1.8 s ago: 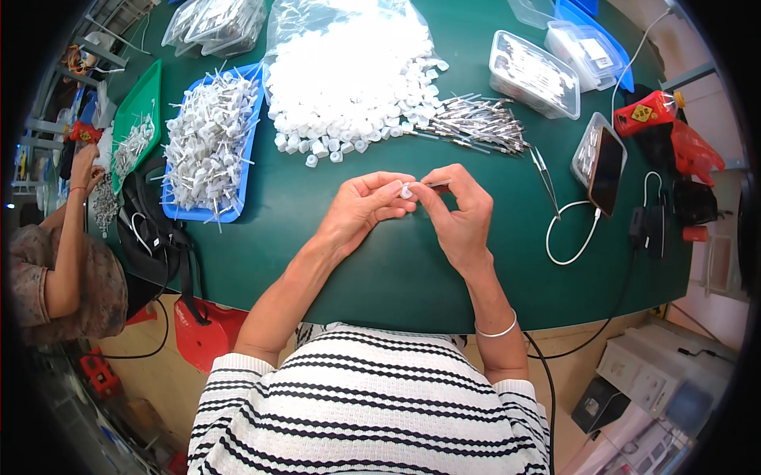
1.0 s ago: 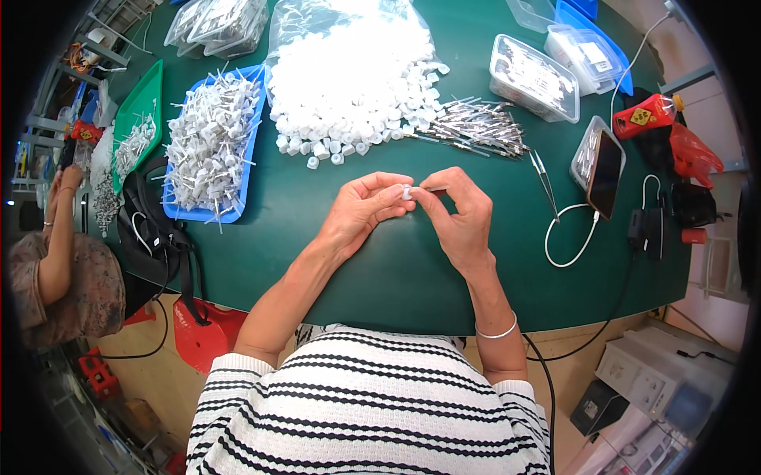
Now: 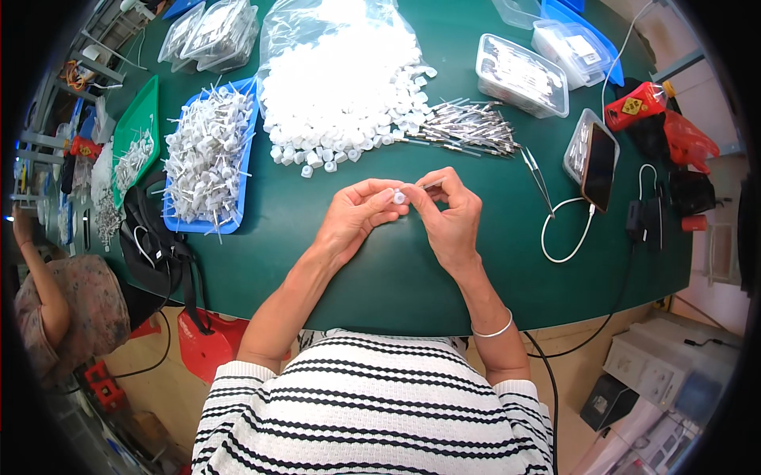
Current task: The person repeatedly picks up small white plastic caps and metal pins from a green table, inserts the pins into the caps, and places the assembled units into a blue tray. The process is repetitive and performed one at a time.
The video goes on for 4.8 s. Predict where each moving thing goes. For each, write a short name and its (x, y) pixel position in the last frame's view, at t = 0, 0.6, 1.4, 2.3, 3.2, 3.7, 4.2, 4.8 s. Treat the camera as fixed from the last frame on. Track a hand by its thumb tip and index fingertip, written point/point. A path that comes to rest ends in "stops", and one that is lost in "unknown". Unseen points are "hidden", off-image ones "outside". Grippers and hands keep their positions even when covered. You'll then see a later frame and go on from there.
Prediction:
metal pin: (428, 186) (422, 181) (411, 165) (399, 166) (405, 168) (396, 178) (396, 180) (390, 189)
metal tweezers: (536, 178) (536, 178) (542, 171) (407, 200) stops
right hand: (409, 186)/(420, 190) (409, 192)/(422, 178) (541, 181)/(544, 181) (413, 209)/(417, 199) (415, 208)/(421, 201) (415, 210)/(420, 202) (416, 210)/(421, 204) (415, 210)/(423, 211)

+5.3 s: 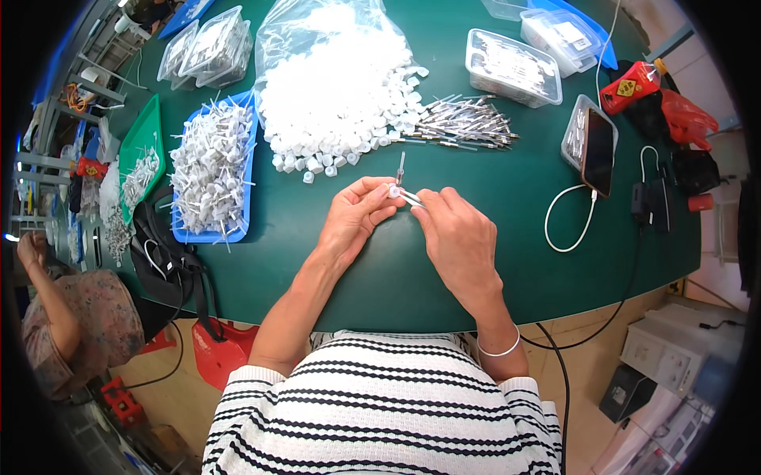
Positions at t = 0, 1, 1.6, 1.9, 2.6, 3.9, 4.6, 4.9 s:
metal pin: (401, 169) (402, 162) (409, 167) (409, 167) (410, 173) (404, 173) (419, 199) (425, 221)
metal tweezers: (411, 199) (418, 196) (410, 198) (410, 199) (410, 200) (410, 199) (516, 183) (526, 191)
left hand: (383, 186)/(392, 183) (381, 182)/(394, 185) (383, 186)/(396, 186) (385, 186)/(396, 188) (385, 185)/(396, 188) (386, 186)/(394, 191) (390, 193)/(396, 184) (395, 203)/(394, 184)
right hand: (419, 213)/(427, 204) (427, 206)/(432, 197) (419, 205)/(423, 198) (418, 206)/(426, 206) (418, 207)/(426, 206) (420, 207)/(427, 203) (497, 181)/(503, 166) (426, 203)/(415, 206)

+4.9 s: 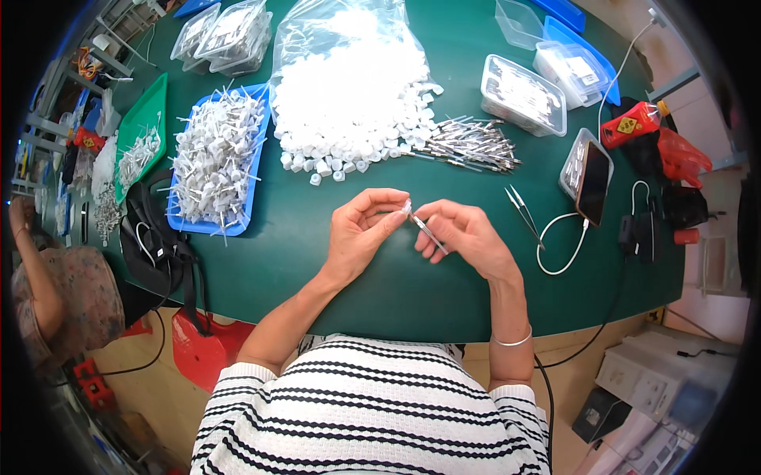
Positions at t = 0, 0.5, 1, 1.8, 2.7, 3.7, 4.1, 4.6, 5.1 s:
white plastic cap: (407, 207) (408, 214) (408, 212) (410, 218) (412, 221) (408, 240) (396, 250) hidden hidden
metal pin: (429, 234) (420, 219) (420, 220) (418, 222) hidden hidden hidden hidden hidden
metal tweezers: (524, 214) (524, 214) (524, 214) (524, 214) (524, 214) (524, 214) (524, 214) (528, 202) (540, 188)
left hand: (402, 214)/(402, 195) (403, 220)/(407, 201) (402, 218)/(404, 198) (405, 226)/(405, 210) (403, 231)/(404, 214) (413, 222)/(407, 227) (398, 242)/(390, 245) (179, 157)/(175, 157) (191, 163)/(186, 155)
right hand: (433, 217)/(420, 219) (424, 221)/(426, 224) (423, 227)/(428, 224) (421, 224)/(430, 227) (418, 223)/(410, 221) (411, 241)/(402, 246) (412, 243)/(407, 238) (532, 216)/(542, 195) (474, 170)/(474, 164)

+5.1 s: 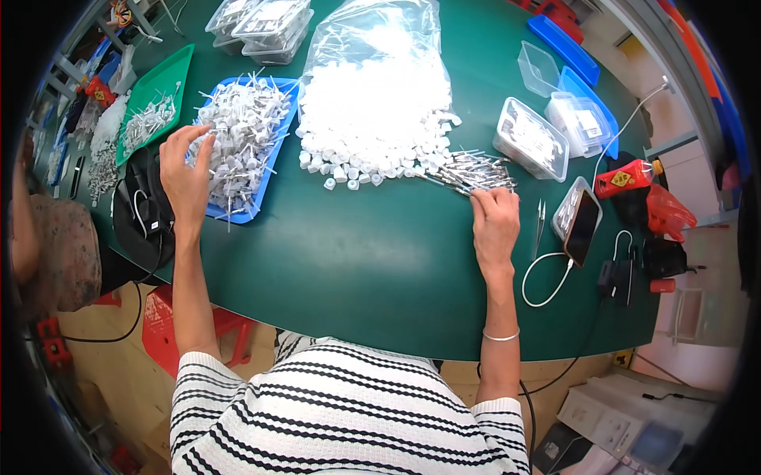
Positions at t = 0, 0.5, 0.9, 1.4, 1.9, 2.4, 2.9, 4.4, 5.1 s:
metal pin: hidden (443, 216) (416, 237) (439, 240) (436, 241) (437, 242) (436, 244) hidden (444, 221)
left hand: (212, 139)/(209, 130) (387, 231)/(390, 222) (405, 230)/(408, 228) (406, 230)/(412, 230) (405, 232)/(410, 232) (406, 232)/(410, 232) (404, 232)/(410, 234) (463, 287)/(472, 277) (334, 196)/(326, 179)
right hand: (478, 201)/(479, 196) (451, 220)/(450, 220) (421, 245)/(419, 236) (430, 244)/(432, 231) (425, 244)/(427, 229) (427, 244)/(429, 230) (427, 245)/(427, 231) (388, 206)/(386, 201) (438, 222)/(436, 216)

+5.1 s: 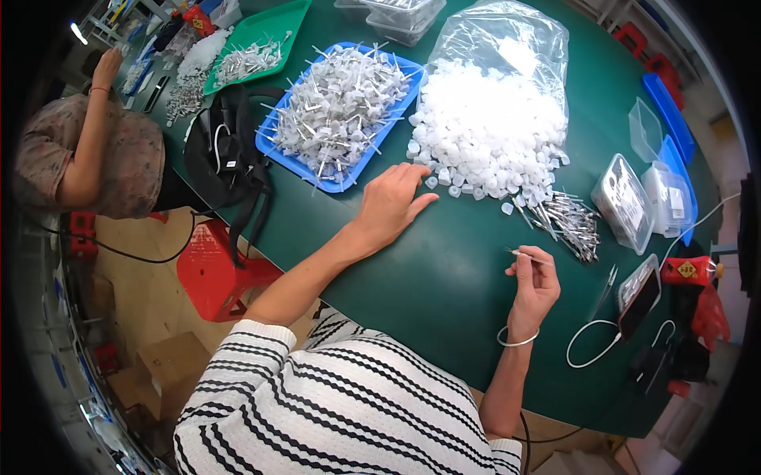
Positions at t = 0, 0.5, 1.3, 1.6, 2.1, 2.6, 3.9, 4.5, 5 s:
metal pin: (528, 256) (522, 258) (530, 262) (526, 263) (520, 263) (517, 264) (518, 264) (515, 263) (505, 263)
white plastic cap: (430, 182) (472, 232) (491, 251) (489, 251) (488, 255) (487, 254) (484, 256) (485, 256) (485, 247)
left hand: (431, 195)/(427, 176) (467, 238)/(472, 227) (485, 241)/(493, 242) (485, 240)/(493, 243) (486, 241)/(492, 248) (484, 240)/(490, 249) (483, 241)/(489, 252) (484, 246)/(489, 250) (480, 241)/(487, 236)
right hand: (523, 256)/(522, 249) (521, 258)/(522, 251) (525, 261)/(526, 257) (518, 260)/(521, 258) (512, 258)/(515, 258) (508, 259)/(513, 258) (507, 258)/(515, 263) (503, 263)/(513, 263) (503, 265)/(511, 255)

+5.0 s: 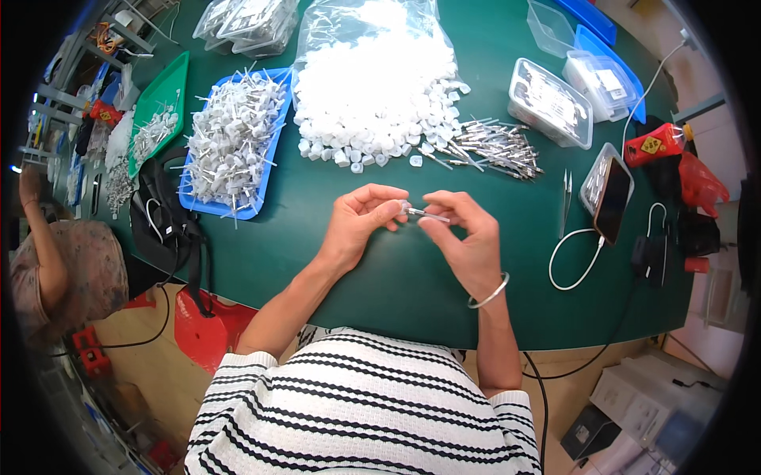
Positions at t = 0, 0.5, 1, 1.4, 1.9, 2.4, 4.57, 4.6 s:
white plastic cap: (403, 208) (408, 211) (409, 217) (411, 215) (416, 220) (408, 237) hidden hidden
left hand: (395, 204)/(403, 196) (401, 216)/(406, 196) (401, 219)/(404, 208) (405, 225)/(407, 208) (408, 231)/(411, 218) (398, 235)/(401, 227) (415, 212)/(415, 201) (414, 213)/(413, 201)
right hand: (423, 218)/(428, 205) (420, 219)/(426, 217) (419, 223)/(429, 225) (421, 223)/(425, 218) (421, 228)/(416, 225) (413, 239)/(403, 237) (434, 212)/(435, 196) (435, 211)/(436, 195)

